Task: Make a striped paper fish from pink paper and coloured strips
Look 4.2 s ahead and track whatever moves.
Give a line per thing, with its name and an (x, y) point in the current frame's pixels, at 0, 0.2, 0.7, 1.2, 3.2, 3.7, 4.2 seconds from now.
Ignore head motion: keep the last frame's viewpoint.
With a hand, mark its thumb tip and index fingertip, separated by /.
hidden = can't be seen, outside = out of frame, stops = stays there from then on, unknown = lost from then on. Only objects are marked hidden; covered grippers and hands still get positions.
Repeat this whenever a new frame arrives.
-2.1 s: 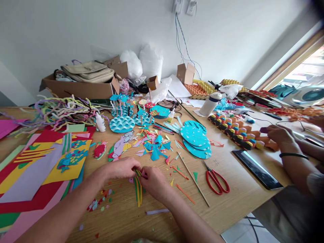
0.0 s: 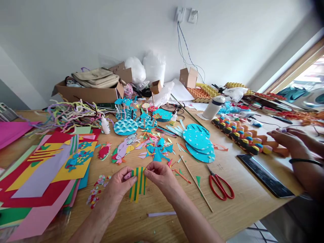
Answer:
pink paper fish with green and yellow strips: (138, 180) (138, 181) (138, 182) (141, 177) (146, 175) stops
left hand: (140, 175)/(138, 177) (139, 176)/(137, 177) (139, 178)/(138, 179) (136, 173)/(138, 167) unknown
right hand: (142, 171)/(147, 174) (143, 170)/(146, 175) (142, 169)/(143, 167) (143, 173)/(151, 178) (156, 176)/(154, 170) (147, 193)/(142, 189) (103, 224)/(103, 192)

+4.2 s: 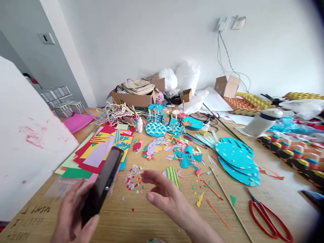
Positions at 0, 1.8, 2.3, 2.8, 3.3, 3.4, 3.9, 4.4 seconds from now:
black smartphone: (102, 187) (151, 174) (146, 172) (145, 172) (141, 166) (142, 166) (143, 166) (144, 166)
left hand: (105, 202)/(92, 178) (142, 179)/(141, 174) (137, 179)/(135, 171) (135, 180)/(135, 174) (133, 175)/(133, 168) (134, 174)/(135, 169) (134, 175)/(134, 169) (134, 174)/(135, 166)
right hand: (148, 193)/(144, 173) (164, 162)/(150, 161) (148, 177)/(152, 172) (160, 160)/(155, 176) (148, 178)/(149, 178) (148, 177)/(149, 177) (146, 173)/(149, 174) (138, 184)/(144, 167)

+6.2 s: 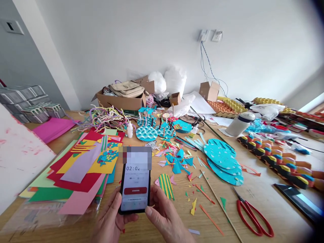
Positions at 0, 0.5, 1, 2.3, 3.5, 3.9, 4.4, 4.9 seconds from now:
black smartphone: (136, 181) (133, 179) (132, 176) (126, 174) (124, 173) (121, 170) stops
left hand: (126, 192)/(127, 180) (123, 192)/(125, 185) (119, 191)/(122, 184) (113, 187)/(122, 183) (111, 189)/(118, 188) (109, 185)/(116, 183) (110, 183)/(115, 173) (109, 185)/(116, 185)
right hand: (147, 207)/(143, 195) (145, 214)/(142, 200) (146, 208)/(145, 201) (125, 204)/(128, 191) (131, 204)/(132, 193) (147, 205)/(141, 194) (133, 222)/(117, 207) (143, 216)/(127, 199)

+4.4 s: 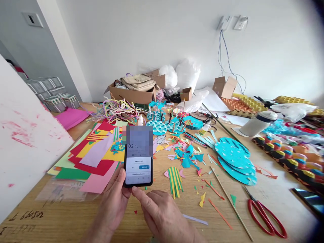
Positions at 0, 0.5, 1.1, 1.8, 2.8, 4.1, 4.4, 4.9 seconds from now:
black smartphone: (139, 157) (137, 156) (137, 157) (137, 158) (137, 158) (135, 159) (136, 161) (133, 161)
left hand: (127, 168)/(129, 161) (126, 169)/(132, 171) (126, 169)/(131, 169) (125, 171)/(129, 170) (125, 169)/(131, 173) (123, 173)/(130, 170) (124, 174)/(129, 169) (121, 173)/(127, 172)
right hand: (147, 204)/(133, 189) (156, 201)/(142, 184) (157, 201)/(142, 187) (166, 198)/(152, 182) (156, 203)/(143, 194) (133, 186)/(135, 183) (134, 186)/(135, 184) (143, 189)/(144, 189)

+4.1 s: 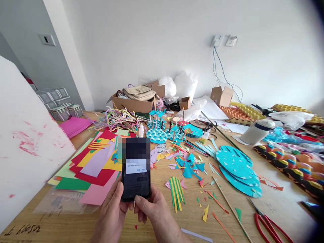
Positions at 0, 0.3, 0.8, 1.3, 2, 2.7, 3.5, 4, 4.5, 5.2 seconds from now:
black smartphone: (136, 169) (136, 171) (134, 171) (134, 171) (134, 172) (109, 187) (114, 170) (118, 170) (120, 169) (122, 167)
left hand: (124, 184)/(131, 180) (125, 184)/(129, 179) (122, 184)/(128, 183) (123, 184)/(128, 183) (122, 186)/(127, 183) (90, 203)/(95, 193) (99, 185)/(106, 178) (102, 182)/(108, 176) (106, 183)/(109, 181) (109, 182)/(111, 179)
right hand: (134, 197)/(136, 195) (135, 198)/(136, 195) (144, 200)/(145, 201) (145, 200)/(145, 201) (154, 176)/(154, 175) (154, 198)/(156, 202) (124, 234)/(110, 212) outside/(109, 219) (127, 242)/(121, 219) (129, 223)/(119, 197)

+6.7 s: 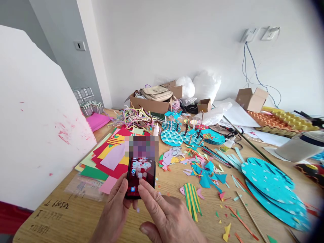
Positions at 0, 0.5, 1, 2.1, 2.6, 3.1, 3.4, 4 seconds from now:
black smartphone: (141, 167) (138, 167) (131, 166) (133, 169) (131, 168) (130, 166) (126, 167) (115, 169)
left hand: (130, 180)/(131, 176) (125, 180)/(128, 177) (117, 179)/(121, 176) (118, 182)/(122, 176) (118, 181)/(124, 176) (118, 179)/(124, 176) (114, 180)/(118, 176) (101, 184)/(105, 177)
right hand: (142, 221)/(139, 187) (164, 210)/(158, 182) (164, 208)/(154, 186) (133, 168)/(136, 162) (149, 178)/(150, 168) (151, 200)/(149, 187) (150, 206)/(145, 198) (147, 217)/(139, 219)

